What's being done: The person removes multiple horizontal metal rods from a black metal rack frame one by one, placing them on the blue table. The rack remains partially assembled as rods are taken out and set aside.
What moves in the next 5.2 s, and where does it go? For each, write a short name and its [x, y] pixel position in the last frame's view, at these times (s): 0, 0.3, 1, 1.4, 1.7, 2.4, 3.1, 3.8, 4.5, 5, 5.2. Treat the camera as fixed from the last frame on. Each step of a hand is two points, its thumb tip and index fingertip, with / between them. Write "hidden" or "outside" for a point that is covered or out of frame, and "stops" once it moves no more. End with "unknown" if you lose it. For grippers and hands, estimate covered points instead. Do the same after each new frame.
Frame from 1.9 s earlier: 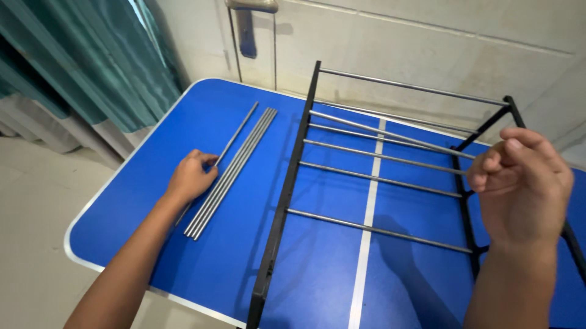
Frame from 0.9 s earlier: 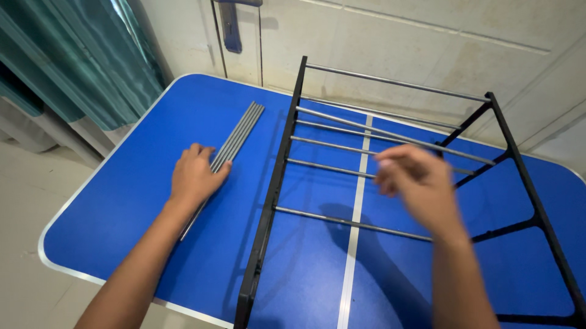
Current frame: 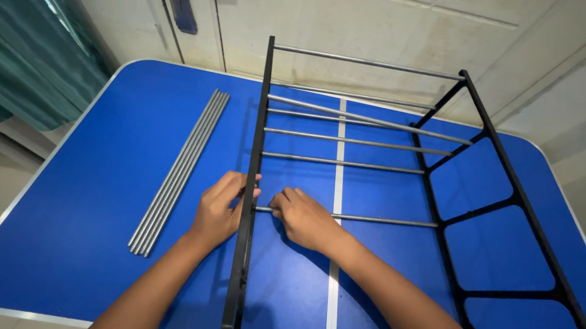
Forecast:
silver metal rod: [346, 218] [348, 216] [351, 215] [347, 213] [347, 214] [342, 212] [342, 212] [330, 207] [324, 209] [328, 204] [329, 202]
black metal rack frame: [364, 175] [368, 173] [369, 173] [366, 173] [367, 175] [355, 172] [355, 172] [347, 167] [346, 169] [343, 173] [343, 173]
left hand: [258, 190]/[257, 176] [260, 189]/[257, 175] [257, 188]/[259, 175] [255, 188]/[254, 175] [257, 187]/[253, 173] [184, 167]/[174, 162] [359, 281]/[365, 255] [383, 218]/[383, 216] [379, 218]/[378, 217] [387, 216]/[382, 213] [388, 211]/[376, 213]
right hand: [276, 214]/[275, 208] [265, 214]/[270, 207] [261, 214]/[281, 215] [272, 211]/[273, 202] [271, 211]/[267, 201] [467, 234]/[484, 204] [459, 222]/[455, 206] [436, 222]/[437, 215] [437, 221]/[438, 215] [437, 222]/[437, 216] [443, 221]/[443, 214]

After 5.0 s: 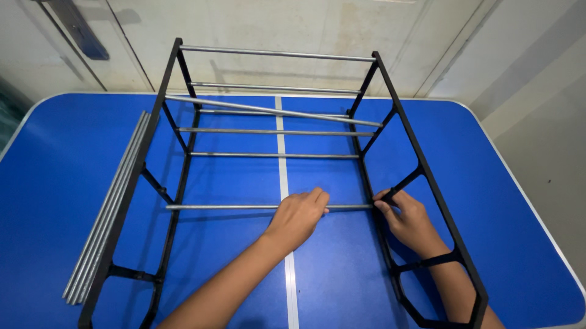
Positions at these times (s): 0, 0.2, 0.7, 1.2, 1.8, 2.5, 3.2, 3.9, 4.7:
silver metal rod: [270, 207] [271, 205] [295, 194] [218, 120] [320, 120] [334, 135] [295, 232] [390, 159] hidden
black metal rack frame: [277, 174] [276, 174] [276, 175] [280, 195] stops
left hand: [326, 208]/[319, 206] [326, 204]/[315, 208] [324, 180]/[325, 165] [186, 89]/[193, 85] [241, 102]/[249, 93] [288, 116]/[292, 120] [346, 163]/[320, 195] [358, 165]/[360, 150] [263, 206]/[260, 185]
right hand: [376, 204]/[376, 197] [381, 202]/[381, 194] [390, 203]/[393, 188] [539, 197]/[529, 187] [454, 147]/[467, 121] [465, 155]/[463, 153] [409, 191]/[417, 162] [432, 153]/[436, 139] [459, 197]/[471, 177]

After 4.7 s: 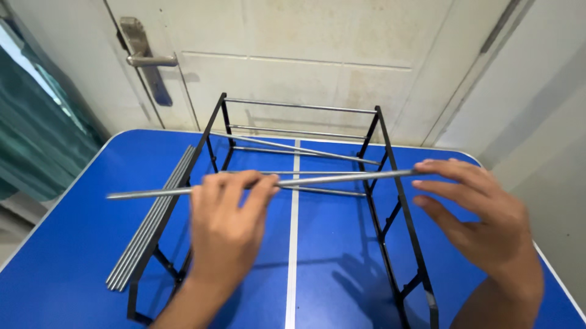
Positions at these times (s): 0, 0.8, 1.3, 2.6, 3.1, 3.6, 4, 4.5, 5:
silver metal rod: [270, 185] [138, 197] [150, 198] [116, 192] stops
silver metal rod: [295, 148] [295, 148] [295, 148] [295, 148] [295, 148] [295, 148] [303, 149] [309, 153] [317, 149]
black metal rack frame: [293, 208] [293, 208] [293, 208] [299, 197] [295, 190] [294, 196] [306, 190] stops
left hand: [274, 191]/[272, 175] [142, 198]/[137, 197] [154, 200]/[151, 198] [220, 211]/[227, 216] [206, 159]/[210, 162] [220, 138]/[202, 120] [236, 153]/[217, 127] [236, 159]/[231, 133] [233, 160]/[228, 131]
right hand: [417, 197]/[419, 179] [437, 227]/[430, 197] [440, 205]/[436, 191] [416, 226]/[416, 191] [382, 236]/[369, 184] [225, 165]/[220, 140] [233, 154]/[231, 143] [230, 149]/[235, 145] [229, 148]/[245, 147]

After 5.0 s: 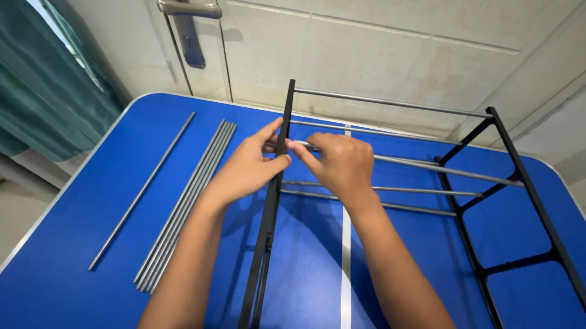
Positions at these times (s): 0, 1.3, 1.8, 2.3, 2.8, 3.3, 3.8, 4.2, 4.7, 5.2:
silver metal rod: [407, 163] [330, 184] [423, 195] [361, 131] [342, 159] [344, 161] [314, 123] [263, 109] [267, 137] [310, 140]
black metal rack frame: [389, 218] [394, 230] stops
left hand: [289, 159]/[282, 119] [328, 164]/[349, 135] [349, 187]/[355, 127] [309, 144]/[302, 127] [328, 171]/[323, 160] [328, 172]/[324, 162] [291, 142]/[285, 132] [260, 129]/[263, 139] [256, 115]/[266, 126] [304, 143]/[316, 132]
right hand: [290, 146]/[309, 146] [353, 265]/[348, 266] outside [529, 149]/[545, 164] [354, 173]/[359, 157] [348, 176]/[354, 160] [383, 144]/[389, 136] [380, 149]/[385, 141] [371, 160]/[375, 147] [390, 157]/[369, 142]

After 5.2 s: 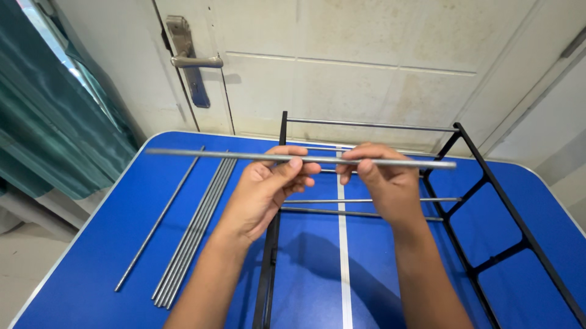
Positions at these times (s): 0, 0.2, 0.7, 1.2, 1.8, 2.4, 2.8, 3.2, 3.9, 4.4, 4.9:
silver metal rod: [302, 159] [294, 159] [267, 179] [215, 153] [181, 197] [187, 211] [188, 212] hidden hidden hidden hidden
black metal rack frame: [376, 225] [376, 225] [376, 225] [376, 225] [376, 225] [376, 225] [376, 225] [376, 225] [376, 225] [376, 225] [371, 210]
left hand: [296, 160]/[306, 152] [295, 165]/[309, 150] [273, 161]/[280, 144] [216, 153]/[209, 144] [186, 186]/[185, 186] [191, 208]/[187, 205] [213, 214]/[173, 194] [209, 216]/[188, 200] [211, 206]/[192, 191] [268, 218]/[279, 204] [291, 203]/[300, 194]
right hand: [362, 164]/[346, 155] [396, 138]/[374, 141] [367, 141]/[358, 135] [390, 133]/[385, 131] [411, 130]/[406, 127] [418, 128]/[412, 125] [418, 129]/[413, 126] [406, 131]/[401, 127] [399, 152]/[399, 147] [502, 163]/[517, 153] [478, 183]/[486, 167]

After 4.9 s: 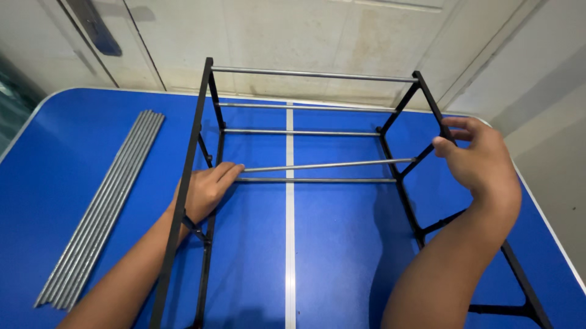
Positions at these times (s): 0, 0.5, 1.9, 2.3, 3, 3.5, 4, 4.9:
silver metal rod: [320, 165] [316, 166] [401, 134] [363, 131] [231, 136] [227, 144] [222, 149] [229, 148]
black metal rack frame: [316, 185] [314, 183] [303, 219] stops
left hand: [229, 176]/[239, 165] [230, 175]/[228, 170] [187, 149]/[181, 160] [179, 137]/[180, 124] [184, 152]/[188, 138] [187, 154]/[194, 142] [202, 166]/[214, 141] [227, 191]/[227, 146]
right hand: [437, 143]/[447, 123] [452, 141]/[451, 120] [584, 98]/[568, 114] [558, 85]/[551, 105] [396, 73]/[389, 80] [271, 140]/[265, 125] [287, 119]/[271, 127] [244, 154]/[235, 113]

